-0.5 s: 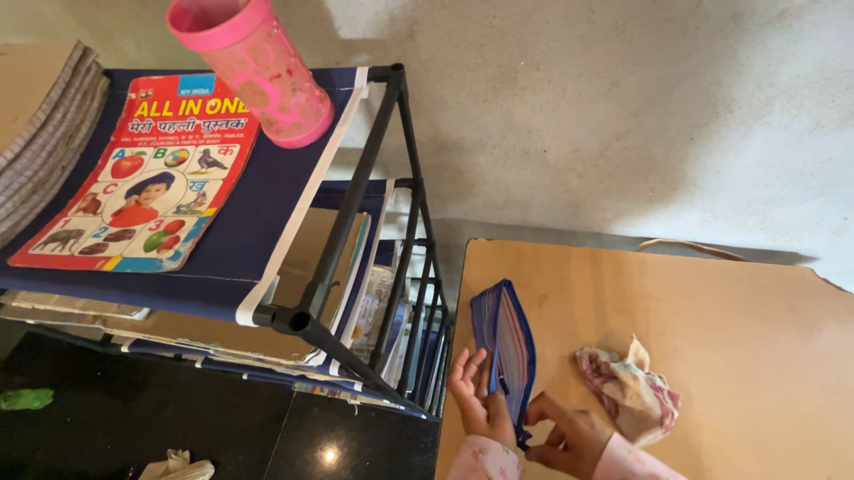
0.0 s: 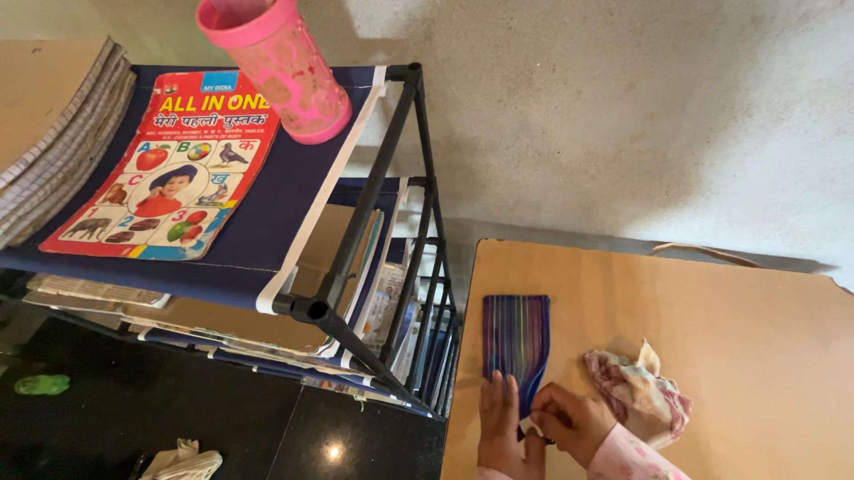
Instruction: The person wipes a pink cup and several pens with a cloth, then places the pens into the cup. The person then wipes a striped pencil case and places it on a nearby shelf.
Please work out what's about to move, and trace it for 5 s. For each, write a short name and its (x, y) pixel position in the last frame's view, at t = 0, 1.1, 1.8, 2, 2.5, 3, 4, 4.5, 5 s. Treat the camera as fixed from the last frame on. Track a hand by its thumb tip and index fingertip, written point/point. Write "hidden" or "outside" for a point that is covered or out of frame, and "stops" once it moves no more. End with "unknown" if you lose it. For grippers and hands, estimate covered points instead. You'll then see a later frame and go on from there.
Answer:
striped blue pencil case: (515, 353) (510, 350) (526, 367) (522, 370) (506, 368) (501, 365) (495, 367) (510, 363) (520, 343)
cream and maroon cloth: (640, 392) (640, 392) (640, 392) (640, 392) (640, 392) (566, 348) (484, 324) (530, 304) (577, 301)
left hand: (527, 427)/(508, 380) (517, 412)/(505, 386) (475, 431)/(468, 410) (471, 434)/(461, 411) (447, 409)/(448, 401) (491, 429)/(456, 384) (489, 420)/(479, 411) (528, 425)/(495, 417) (519, 400)/(509, 383)
right hand: (536, 417)/(537, 413) (530, 399)/(532, 399) (576, 345)/(577, 344) (583, 337)/(582, 338) (601, 354)/(607, 300) (567, 352)/(550, 330) (481, 327)/(473, 321) (543, 306)/(519, 284) (571, 280)/(588, 266)

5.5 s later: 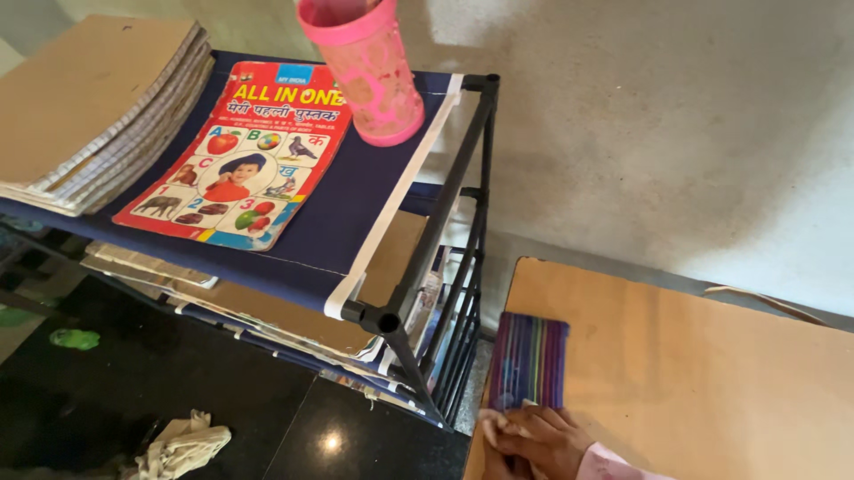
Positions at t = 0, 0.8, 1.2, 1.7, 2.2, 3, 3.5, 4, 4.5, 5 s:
striped blue pencil case: (530, 373) (521, 405) (507, 426) (490, 334) (164, 102) (215, 93) (173, 106) stops
cream and maroon cloth: (504, 429) (608, 336) (417, 363) stops
left hand: (507, 410)/(507, 408) (497, 408)/(488, 399) (495, 406)/(476, 374) (434, 415)/(405, 307) (101, 201)/(137, 142) (235, 153)/(228, 118) (215, 211)/(228, 180) (211, 234)/(223, 189) (221, 254)/(201, 188) (200, 285)/(211, 226)
right hand: (526, 446)/(497, 437) (612, 336)/(609, 319) (598, 372)/(584, 355) (595, 290)/(642, 186) (274, 65)/outside (333, 152)/(321, 119) (270, 252)/(277, 200) (298, 274)/(280, 231) (306, 277)/(276, 226) (390, 317)/(357, 244)

